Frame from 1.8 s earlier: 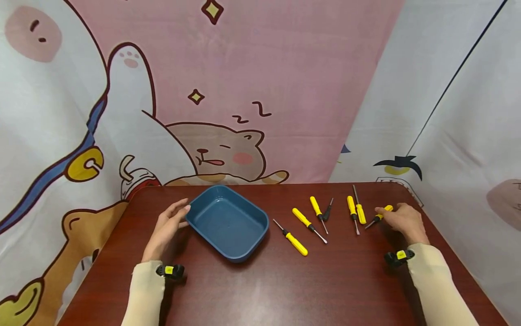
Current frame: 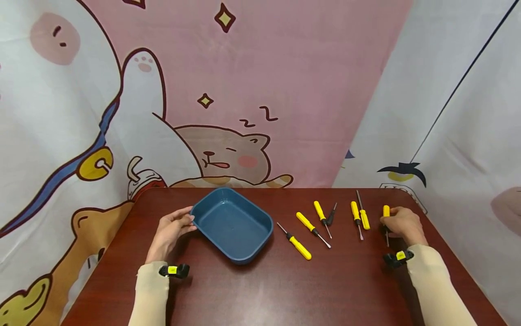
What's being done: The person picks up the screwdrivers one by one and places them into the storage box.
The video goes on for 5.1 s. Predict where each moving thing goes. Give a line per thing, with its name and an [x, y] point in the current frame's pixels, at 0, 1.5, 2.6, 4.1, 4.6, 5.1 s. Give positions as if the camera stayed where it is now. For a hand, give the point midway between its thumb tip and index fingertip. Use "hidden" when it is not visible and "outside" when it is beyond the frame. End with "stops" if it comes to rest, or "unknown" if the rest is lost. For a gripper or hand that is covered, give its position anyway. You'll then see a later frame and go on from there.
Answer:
yellow screwdriver with black collar: [387, 223] [366, 210] [341, 204] [297, 199] [282, 202] [263, 203]
right hand: [395, 218] [371, 202] [344, 196] [296, 194] [280, 197] [262, 199]

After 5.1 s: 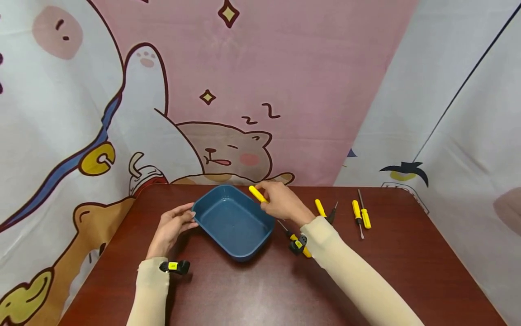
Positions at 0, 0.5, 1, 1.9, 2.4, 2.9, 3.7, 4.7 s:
yellow screwdriver with black collar: [265, 201] [252, 202] [239, 206] [222, 213] [219, 219] [216, 222] stops
right hand: [263, 196] [252, 199] [239, 204] [222, 211] [218, 217] [215, 220] stops

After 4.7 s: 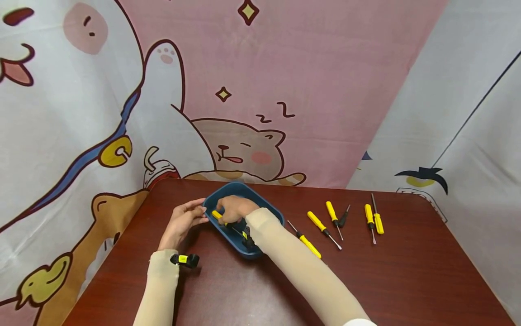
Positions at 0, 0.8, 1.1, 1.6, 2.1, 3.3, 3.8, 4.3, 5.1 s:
right hand: [222, 216] [222, 215] [224, 210] [242, 198] [269, 190] [315, 185] [329, 186] [338, 187] [355, 191]

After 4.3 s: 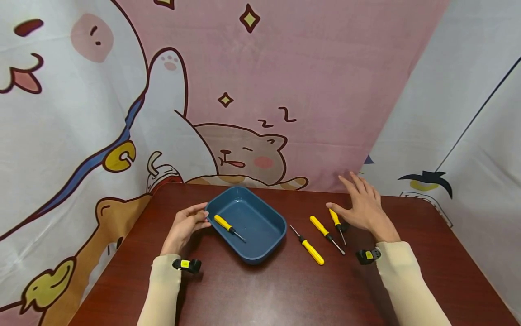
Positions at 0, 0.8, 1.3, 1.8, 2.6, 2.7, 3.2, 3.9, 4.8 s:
right hand: [340, 191] [357, 195] [370, 196] [383, 202] [389, 216] stops

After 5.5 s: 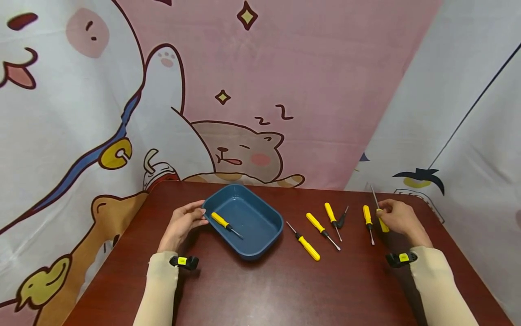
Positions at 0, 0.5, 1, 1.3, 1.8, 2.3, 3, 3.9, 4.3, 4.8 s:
yellow screwdriver with long shaft: [379, 211] [374, 206] [371, 204] [367, 202] [354, 199] [340, 198] [322, 199] [309, 197] [299, 195] [286, 196]
right hand: [386, 210] [379, 205] [376, 203] [371, 202] [359, 199] [344, 198] [328, 200] [313, 198] [304, 195] [290, 196]

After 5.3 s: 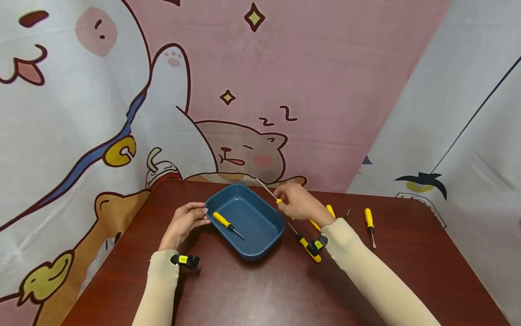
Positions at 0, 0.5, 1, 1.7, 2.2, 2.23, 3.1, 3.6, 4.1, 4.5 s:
yellow screwdriver with long shaft: [278, 201] [266, 205] [257, 209] [245, 211] [244, 216] [244, 216] [238, 224] [236, 229] stops
right hand: [282, 201] [270, 206] [259, 209] [247, 212] [245, 217] [246, 217] [244, 226] [239, 231] stops

